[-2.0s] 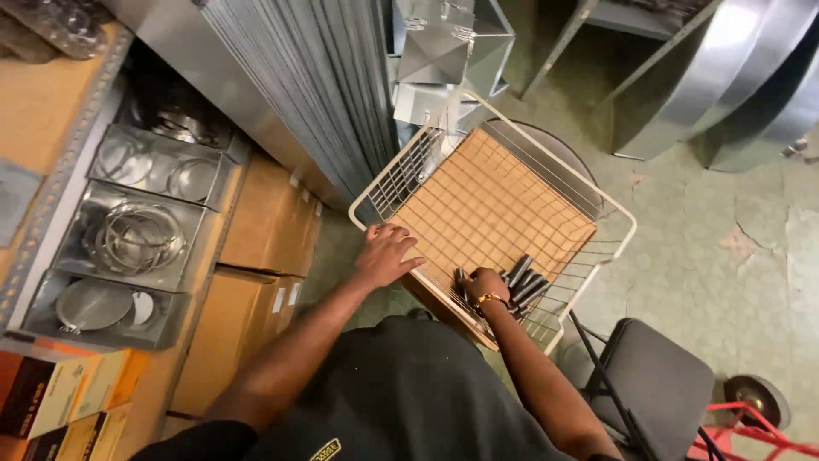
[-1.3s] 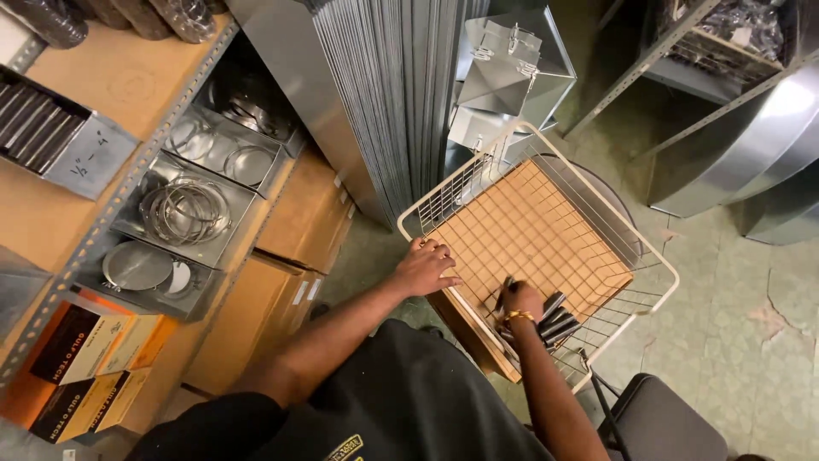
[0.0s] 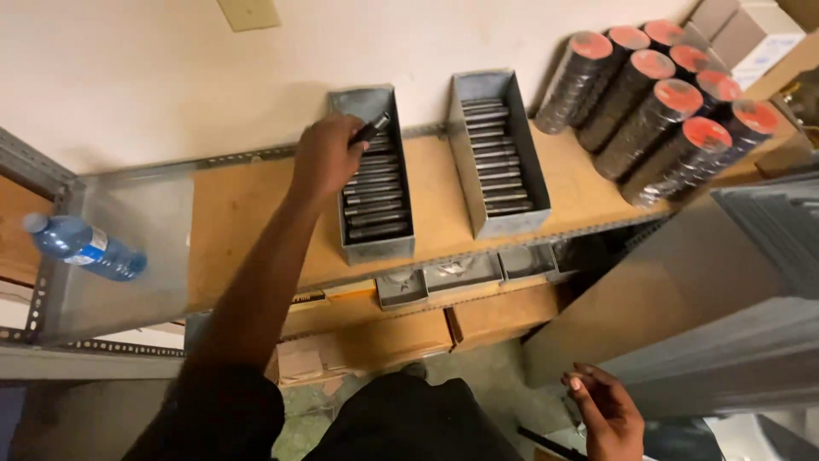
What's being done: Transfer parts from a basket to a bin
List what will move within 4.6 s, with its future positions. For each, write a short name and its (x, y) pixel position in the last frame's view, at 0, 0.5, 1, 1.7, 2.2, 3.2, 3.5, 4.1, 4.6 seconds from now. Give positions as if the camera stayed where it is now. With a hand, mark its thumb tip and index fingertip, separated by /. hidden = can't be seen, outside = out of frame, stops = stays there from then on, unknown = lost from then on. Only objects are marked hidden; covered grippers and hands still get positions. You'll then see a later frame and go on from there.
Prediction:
short black steel pipe: hidden hidden hidden hidden hidden outside (588, 459) (500, 106) hidden
left hand: (363, 145)/(363, 134) (363, 149)/(359, 155) (421, 164)/(441, 157) outside outside outside outside/(592, 450) (494, 116)/(488, 112) (482, 126)/(481, 109)
right hand: (574, 384)/(581, 367) (594, 379)/(596, 370) (615, 428)/(616, 415) outside outside outside outside (550, 397)/(573, 374) (564, 419)/(585, 407)

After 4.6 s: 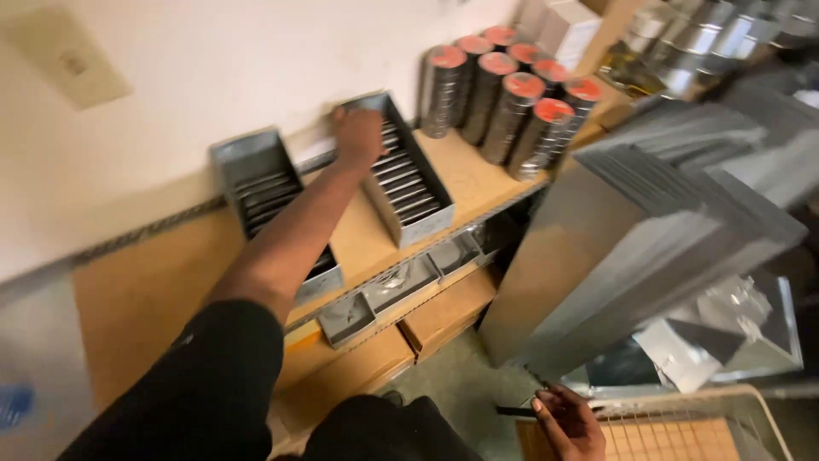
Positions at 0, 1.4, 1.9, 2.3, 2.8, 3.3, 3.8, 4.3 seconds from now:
short black steel pipe: hidden hidden hidden outside (597, 414) (460, 310) (233, 244) (253, 187)
left hand: (381, 154)/(375, 138) outside outside outside (584, 434)/(594, 415) (455, 330)/(456, 309) (236, 266)/(225, 246) (249, 200)/(248, 182)
right hand: (535, 407)/(548, 388) outside outside outside outside (540, 361)/(551, 327) (444, 319)/(442, 284) (485, 322)/(484, 301)

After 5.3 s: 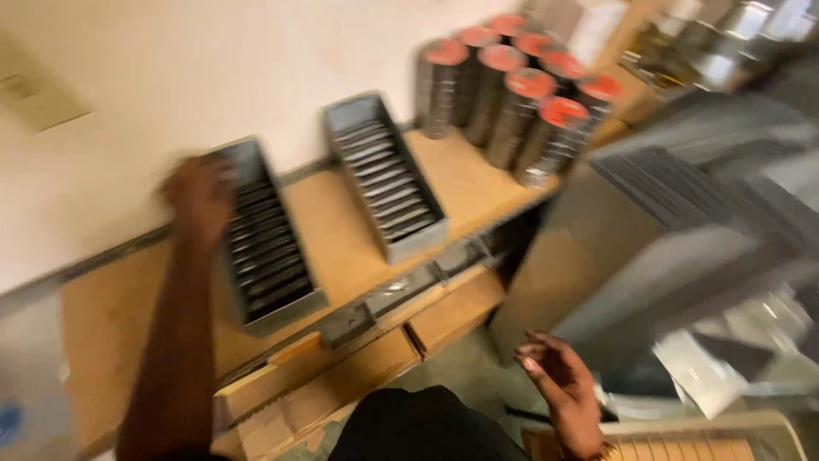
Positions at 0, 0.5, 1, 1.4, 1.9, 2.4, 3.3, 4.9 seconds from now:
short black steel pipe: hidden hidden hidden hidden hidden outside (215, 196) hidden
left hand: (221, 180)/(232, 164) (511, 370)/(512, 369) outside outside outside outside (216, 211)/(212, 192) (348, 228)/(361, 227)
right hand: (527, 365)/(530, 337) outside/(605, 442) outside outside outside outside (549, 427)/(520, 386) outside

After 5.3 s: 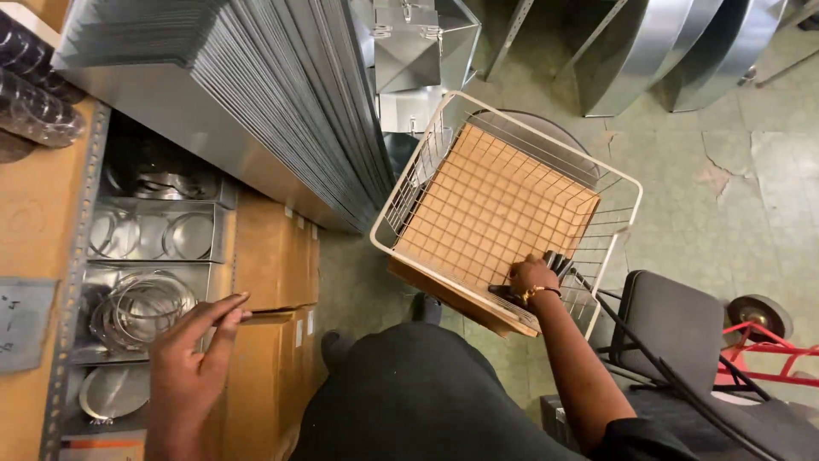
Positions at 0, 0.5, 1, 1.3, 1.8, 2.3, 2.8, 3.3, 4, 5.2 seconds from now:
short black steel pipe: (503, 291) (501, 284) (333, 268) (164, 398) outside outside hidden hidden hidden hidden
left hand: (232, 314)/(244, 295) (250, 308)/(257, 288) (266, 333)/(242, 299) (172, 421)/(142, 393) outside outside outside outside (197, 324)/(194, 316) (235, 404)/(200, 375)
right hand: (512, 276)/(512, 275) (512, 288)/(512, 281) (341, 289)/(331, 270) (233, 376)/(212, 365) (237, 327)/(205, 300) (309, 246)/(292, 237) (315, 261)/(296, 243) (320, 300)/(322, 273) (504, 290)/(527, 288) (238, 393)/(223, 371)

